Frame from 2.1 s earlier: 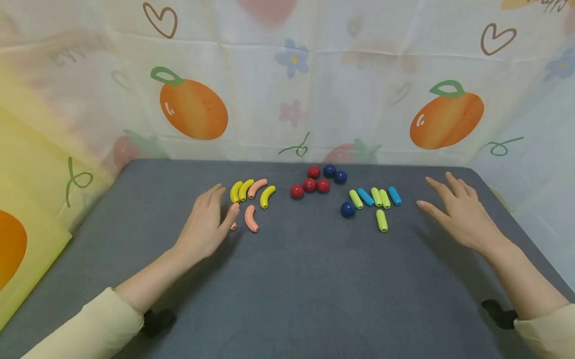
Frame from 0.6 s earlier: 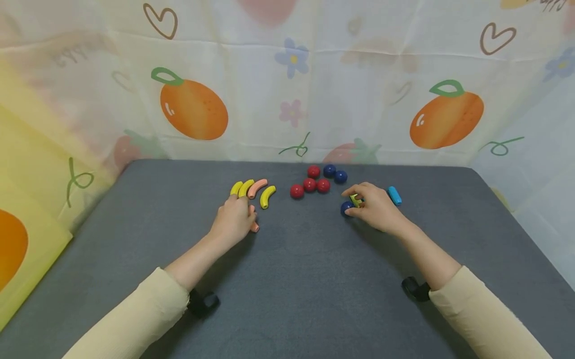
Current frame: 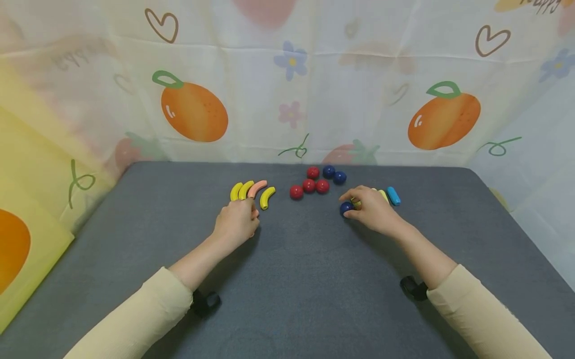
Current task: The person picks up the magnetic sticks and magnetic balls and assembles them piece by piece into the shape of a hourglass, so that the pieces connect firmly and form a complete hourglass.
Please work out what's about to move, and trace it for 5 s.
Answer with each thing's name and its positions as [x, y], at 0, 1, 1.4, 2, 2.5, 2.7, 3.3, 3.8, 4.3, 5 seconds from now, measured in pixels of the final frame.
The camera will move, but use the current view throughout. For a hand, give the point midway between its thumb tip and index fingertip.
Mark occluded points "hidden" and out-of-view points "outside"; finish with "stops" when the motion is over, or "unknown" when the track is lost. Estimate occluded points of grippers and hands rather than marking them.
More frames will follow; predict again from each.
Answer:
pink curved magnetic stick: [254, 218] [290, 249] [297, 252] [298, 252] [298, 252] [299, 252] [298, 254] [297, 253] [304, 255] [308, 252]
dark blue magnetic ball: [346, 208] [346, 209] [342, 211] [316, 220] [306, 225] [304, 226] [302, 226] [300, 227] [293, 232] [292, 234]
left hand: [252, 217] [289, 233] [295, 237] [295, 238] [295, 239] [295, 239] [293, 230] [295, 225] [291, 231] [289, 233]
right hand: [337, 207] [337, 208] [333, 210] [307, 219] [297, 224] [296, 225] [294, 225] [298, 225] [298, 223] [298, 229]

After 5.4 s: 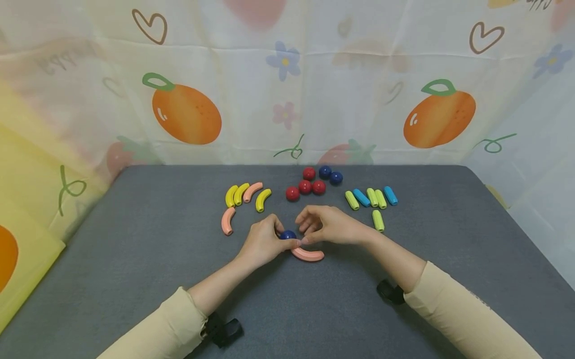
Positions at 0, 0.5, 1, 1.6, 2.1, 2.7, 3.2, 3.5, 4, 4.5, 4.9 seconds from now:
pink curved magnetic stick: [307, 255] [308, 258] [305, 262] [300, 265] [301, 265] [301, 265] [301, 265] [301, 265] [301, 265] [303, 268] [307, 264]
dark blue magnetic ball: [288, 237] [289, 240] [288, 243] [285, 244] [285, 243] [285, 243] [285, 242] [286, 243] [285, 243] [285, 249] [283, 255]
yellow curved magnetic stick: [261, 199] [261, 199] [261, 199] [261, 199] [261, 201] [265, 201] [285, 210] [293, 216] [290, 222] [288, 223] [277, 229]
left hand: [286, 237] [288, 241] [287, 243] [284, 243] [285, 243] [284, 243] [284, 243] [283, 243] [282, 241] [282, 227] [277, 224]
right hand: [295, 232] [288, 215] [270, 194] [258, 194] [258, 200] [261, 201] [280, 213] [287, 219] [284, 225] [281, 227] [286, 218]

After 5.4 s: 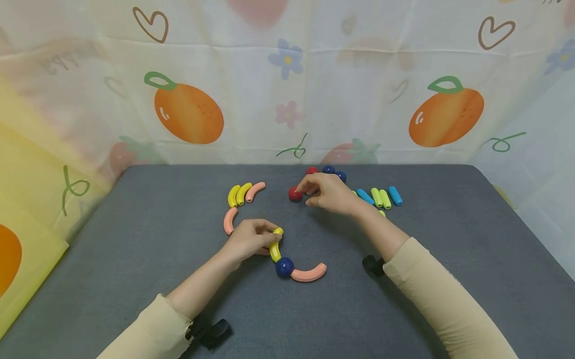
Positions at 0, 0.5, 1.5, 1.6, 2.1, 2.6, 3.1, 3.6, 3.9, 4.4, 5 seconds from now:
pink curved magnetic stick: [310, 275] [314, 282] [315, 283] [315, 282] [316, 284] [317, 284] [316, 284] [318, 285] [322, 281] stops
dark blue magnetic ball: [284, 267] [287, 276] [288, 280] [288, 279] [289, 280] [290, 281] [290, 281] [291, 285] [297, 285] [300, 290] [300, 290]
yellow curved magnetic stick: [275, 245] [275, 255] [273, 260] [273, 259] [274, 261] [273, 261] [273, 262] [272, 267] [273, 271] [275, 278] [276, 279]
red magnetic ball: [295, 194] [294, 194] [293, 199] [291, 201] [284, 220] [280, 235] [279, 235] [278, 241] [276, 244] [273, 250] [273, 250]
left hand: [276, 234] [274, 243] [271, 249] [271, 249] [272, 249] [270, 250] [272, 236] [274, 237] [273, 242] [271, 249] [270, 252]
right hand: [297, 198] [288, 190] [284, 198] [282, 201] [277, 220] [273, 235] [273, 236] [275, 233] [275, 225] [262, 202] [230, 209]

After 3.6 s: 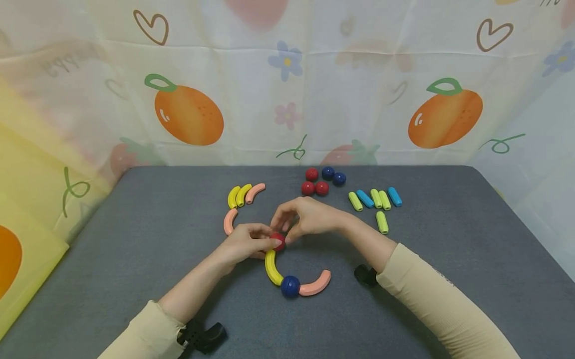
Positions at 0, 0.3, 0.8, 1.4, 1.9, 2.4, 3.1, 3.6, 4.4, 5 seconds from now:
pink curved magnetic stick: [317, 286] [322, 282] [325, 284] [324, 285] [324, 286] [323, 286] [325, 282] [325, 282] [330, 280] [332, 275]
dark blue magnetic ball: [290, 286] [296, 286] [299, 291] [299, 291] [300, 291] [299, 291] [300, 289] [300, 289] [306, 289] [312, 289]
yellow curved magnetic stick: [271, 268] [273, 272] [274, 279] [275, 280] [275, 281] [276, 280] [276, 279] [276, 280] [280, 280] [285, 284]
red magnetic ball: [278, 242] [276, 245] [272, 251] [272, 251] [273, 252] [273, 251] [273, 251] [273, 251] [275, 253] [276, 259]
pink curved magnetic stick: [229, 221] [229, 221] [229, 221] [229, 221] [229, 223] [238, 223] [269, 211] [282, 226] [283, 231] [279, 234]
left hand: [274, 238] [273, 243] [271, 250] [269, 253] [269, 253] [268, 253] [269, 253] [270, 252] [275, 235] [279, 235]
right hand: [275, 234] [274, 226] [261, 203] [230, 210] [231, 218] [231, 228] [266, 213] [280, 226] [281, 231] [287, 218]

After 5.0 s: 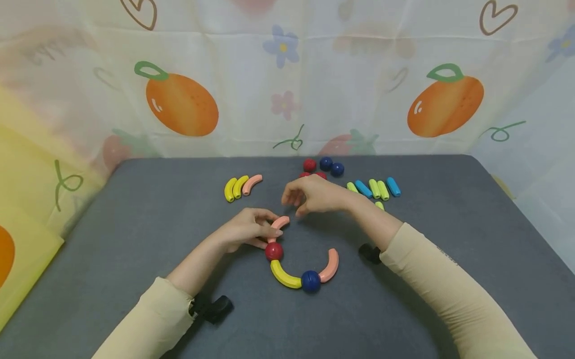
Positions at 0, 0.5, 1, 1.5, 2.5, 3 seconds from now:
dark blue magnetic ball: [310, 281] [313, 287] [318, 285] stops
yellow curved magnetic stick: [283, 276] [285, 284] [290, 283] [291, 286] stops
red magnetic ball: [274, 251] [274, 259] [278, 259] [278, 263] stops
pink curved magnetic stick: [277, 226] [276, 232] [276, 233] [274, 237] [272, 242] [272, 242]
right hand: [285, 210] [301, 188] [308, 178] [307, 177] [298, 176] [297, 179]

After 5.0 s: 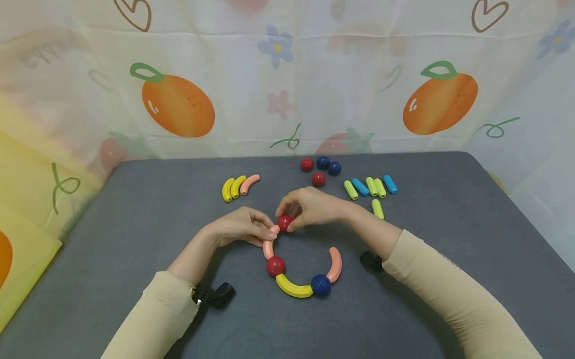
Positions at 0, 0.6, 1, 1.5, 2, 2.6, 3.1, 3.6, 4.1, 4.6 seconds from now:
pink curved magnetic stick: [336, 265] [335, 264] [334, 264] [335, 266] [333, 267] [324, 253] [317, 250] [316, 248] [315, 246] [311, 239]
dark blue magnetic ball: [321, 285] [320, 285] [321, 285] [321, 286] [320, 288] [325, 276] [325, 273] [325, 271] [326, 269] [330, 255]
yellow curved magnetic stick: [292, 288] [292, 289] [292, 289] [292, 291] [292, 293] [302, 293] [304, 292] [304, 291] [308, 290] [322, 279]
red magnetic ball: [275, 266] [274, 267] [275, 268] [275, 269] [274, 272] [276, 281] [278, 283] [278, 283] [280, 284] [294, 285]
pink curved magnetic stick: [269, 241] [267, 243] [267, 244] [266, 246] [266, 248] [270, 257] [273, 260] [272, 260] [273, 261] [278, 264]
red magnetic ball: [285, 222] [283, 224] [283, 225] [283, 225] [283, 228] [288, 237] [293, 239] [292, 238] [291, 239] [287, 240]
left hand: [272, 233] [273, 226] [272, 227] [273, 227] [273, 230] [279, 238] [283, 240] [290, 238] stops
right hand: [278, 223] [301, 222] [326, 241] [332, 259] [329, 262] [315, 250] [308, 248] [304, 246] [329, 199] [356, 188]

